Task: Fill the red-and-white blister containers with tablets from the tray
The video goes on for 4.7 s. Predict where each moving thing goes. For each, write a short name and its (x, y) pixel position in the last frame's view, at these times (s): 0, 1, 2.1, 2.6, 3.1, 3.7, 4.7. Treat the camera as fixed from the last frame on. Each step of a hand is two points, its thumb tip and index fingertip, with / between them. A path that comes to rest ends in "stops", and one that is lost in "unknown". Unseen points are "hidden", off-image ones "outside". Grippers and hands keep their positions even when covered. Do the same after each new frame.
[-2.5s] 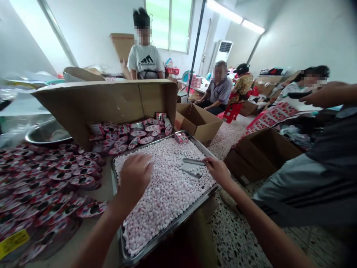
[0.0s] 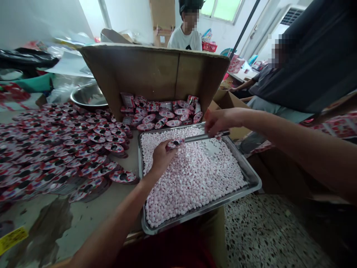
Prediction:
narrow metal scoop: (205, 136) (197, 151) (216, 158) (216, 157) (216, 156) hidden (197, 156)
red-and-white oval container: (175, 144) (176, 142) (178, 155) (40, 254) hidden hidden hidden
red-and-white oval container: hidden hidden hidden hidden hidden (157, 112) (177, 154)
left hand: (179, 148)/(175, 141) (177, 147)/(175, 139) (183, 160)/(178, 150) (62, 235)/(50, 225) (112, 151)/(112, 139) (161, 117)/(157, 112) (177, 162)/(179, 151)
right hand: (210, 136)/(209, 138) (203, 154)/(200, 152) (221, 166)/(221, 163) unknown

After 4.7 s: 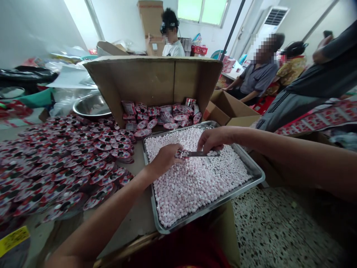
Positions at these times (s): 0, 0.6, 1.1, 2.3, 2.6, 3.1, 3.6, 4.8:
narrow metal scoop: (202, 154) (208, 161) (214, 154) (216, 149) (218, 151) (216, 148) (214, 153) (207, 146)
red-and-white oval container: (182, 154) (186, 154) (190, 138) (185, 156) (191, 156) (166, 154) (103, 216) (113, 197)
left hand: (183, 162)/(184, 151) (192, 156)/(185, 150) (196, 142)/(190, 135) (193, 163)/(188, 153) (198, 163)/(190, 153) (175, 158)/(169, 149) (110, 217)/(102, 209) (167, 151)/(161, 143)
right hand: (202, 157)/(201, 156) (217, 170)/(213, 167) (221, 164)/(215, 161) (229, 158)/(222, 153) (221, 158)/(219, 155) (222, 156)/(219, 151) (218, 159)/(215, 154) (212, 152)/(205, 148)

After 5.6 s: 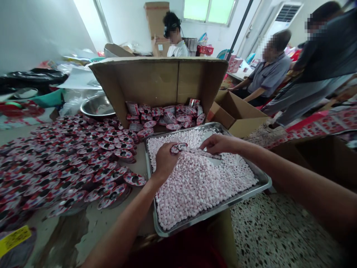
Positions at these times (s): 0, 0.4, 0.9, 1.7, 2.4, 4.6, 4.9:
narrow metal scoop: (204, 153) (198, 148) (214, 159) (206, 154) (214, 150) hidden (201, 156)
red-and-white oval container: hidden hidden hidden hidden hidden (159, 136) (174, 143)
left hand: (178, 153)/(178, 144) (179, 155)/(179, 145) (185, 148)/(177, 143) (183, 150)/(182, 141) (186, 155)/(185, 147) (164, 140)/(159, 131) (175, 148)/(172, 138)
right hand: (206, 155)/(199, 153) (203, 150)/(199, 150) (225, 168)/(221, 166) (214, 159)/(206, 154) (224, 156)/(218, 152) (202, 166)/(203, 161) (209, 166)/(205, 157)

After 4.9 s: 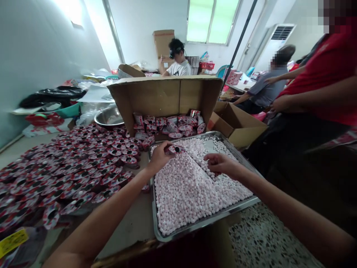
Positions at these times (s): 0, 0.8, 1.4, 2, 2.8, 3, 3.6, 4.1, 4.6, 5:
narrow metal scoop: (200, 162) (200, 156) (204, 160) (208, 163) (218, 161) (214, 156) (209, 152) (207, 156) (208, 155) (202, 141)
red-and-white oval container: (176, 150) (178, 159) (196, 151) (186, 154) (183, 165) (173, 162) (138, 189) hidden hidden hidden
left hand: (176, 154)/(174, 146) (180, 163)/(177, 156) (199, 154)/(193, 148) (188, 159)/(187, 151) (186, 172)/(186, 162) (179, 168)/(176, 157) (143, 192)/(138, 180) (76, 228)/(64, 214) (169, 121)/(169, 118) (163, 141)/(159, 136)
right hand: (206, 171)/(203, 163) (207, 155)/(201, 153) (208, 173)/(205, 170) (216, 165)/(208, 160) (228, 166)/(222, 162) (217, 162)/(217, 157) (209, 160)/(211, 156) (206, 162)/(208, 158) (211, 161)/(210, 158) (212, 146)/(208, 145)

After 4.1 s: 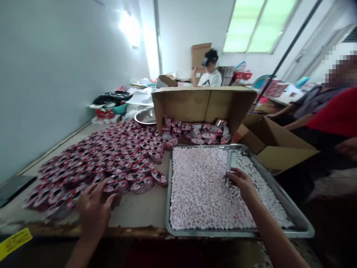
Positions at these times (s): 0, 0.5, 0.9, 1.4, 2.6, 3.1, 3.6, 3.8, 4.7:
narrow metal scoop: (229, 167) (230, 167) (226, 152) (219, 163) (228, 173) (223, 166) (230, 181) (228, 187) (222, 164)
red-and-white oval container: hidden hidden (187, 142) (195, 143) (202, 160) (204, 164) (212, 165) (214, 160) (203, 165)
left hand: (116, 193)/(111, 180) (195, 127)/(195, 124) (187, 143)/(184, 138) (196, 148)/(191, 142) (204, 168)/(199, 157) (203, 172)/(206, 162) (217, 168)/(211, 162) (219, 164)/(212, 157) (208, 172)/(207, 163)
right hand: (227, 172)/(230, 170) (233, 174)/(231, 171) (236, 159)/(232, 157) (233, 172)/(228, 168) (242, 183)/(234, 176) (232, 165)/(226, 165) (236, 192)/(233, 190) (228, 186)/(227, 183) (236, 166)/(230, 165)

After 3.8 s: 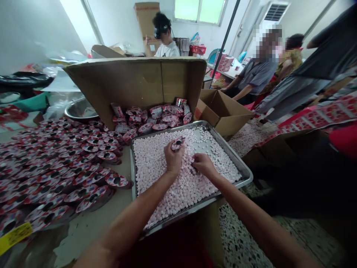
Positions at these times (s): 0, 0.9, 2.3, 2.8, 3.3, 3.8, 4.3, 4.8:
narrow metal scoop: (194, 165) (183, 147) (197, 150) (201, 148) (205, 147) (195, 153) (189, 157) (185, 151)
red-and-white oval container: (177, 144) (166, 152) (23, 256) hidden hidden hidden hidden hidden
red-and-white oval container: hidden hidden hidden (128, 133) (129, 128) (167, 155) (168, 150) (166, 146)
left hand: (182, 146)/(175, 141) (173, 158)/(170, 149) (27, 263)/outside (129, 138)/(131, 130) (136, 134)/(127, 124) (171, 158)/(161, 153) (171, 158)/(165, 152) (167, 151)/(162, 148)
right hand: (193, 165)/(192, 162) (195, 145)/(190, 146) (198, 156)/(199, 150) unknown

